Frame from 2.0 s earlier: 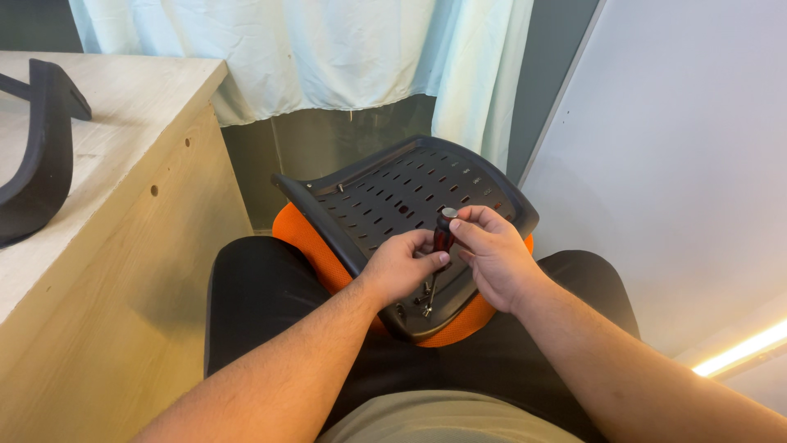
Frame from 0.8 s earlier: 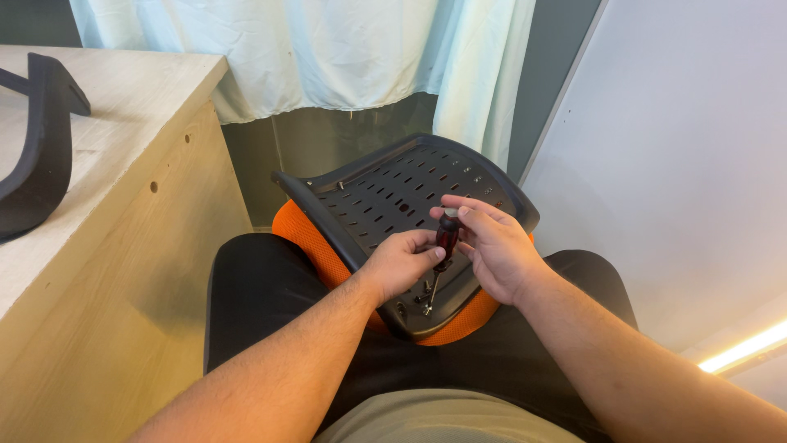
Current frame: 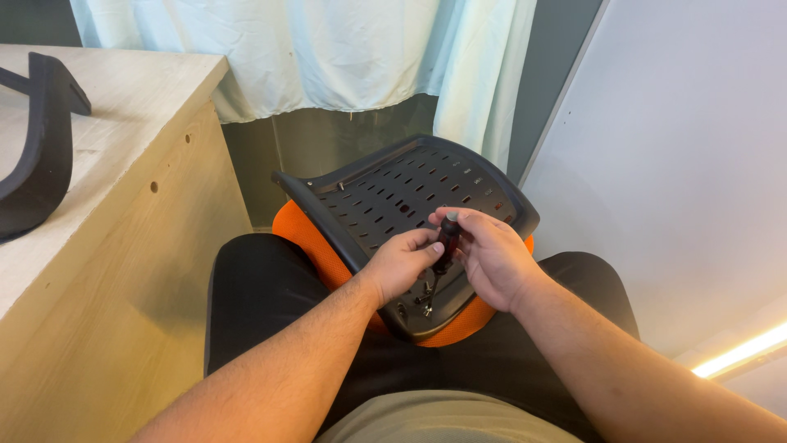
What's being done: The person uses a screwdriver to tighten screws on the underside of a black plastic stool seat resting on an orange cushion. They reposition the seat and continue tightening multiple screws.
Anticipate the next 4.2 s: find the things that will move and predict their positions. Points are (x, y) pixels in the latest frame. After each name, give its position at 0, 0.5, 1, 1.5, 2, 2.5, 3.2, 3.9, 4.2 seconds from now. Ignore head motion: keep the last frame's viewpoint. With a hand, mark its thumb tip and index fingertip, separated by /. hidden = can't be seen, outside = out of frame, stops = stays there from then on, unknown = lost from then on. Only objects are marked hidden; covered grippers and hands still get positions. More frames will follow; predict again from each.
left hand: (442, 247)/(449, 244) (445, 255)/(452, 249) (443, 252)/(450, 247) (448, 270)/(445, 254) (451, 271)/(445, 255) (450, 264)/(451, 247) (447, 265)/(451, 253) stops

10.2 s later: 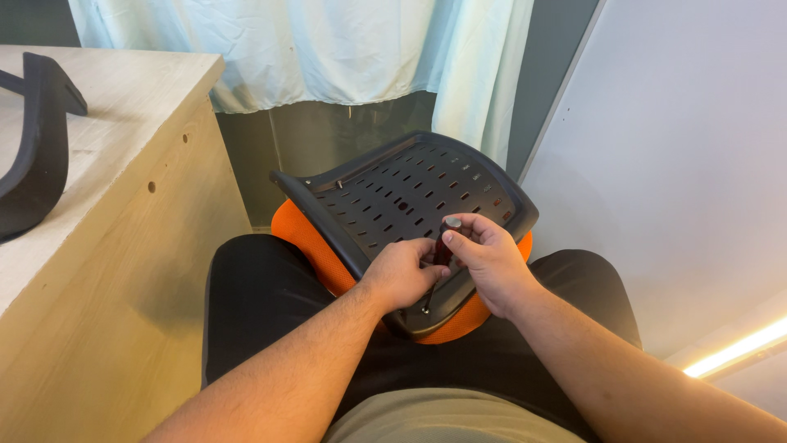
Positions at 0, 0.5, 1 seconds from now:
screwdriver with dark red handle: (441, 257) (411, 227) (409, 224)
left hand: (447, 273)/(442, 260) (425, 233)/(415, 219) (423, 236)/(410, 228)
right hand: (449, 232)/(443, 222) (445, 278)/(432, 269) (436, 302)/(420, 292)

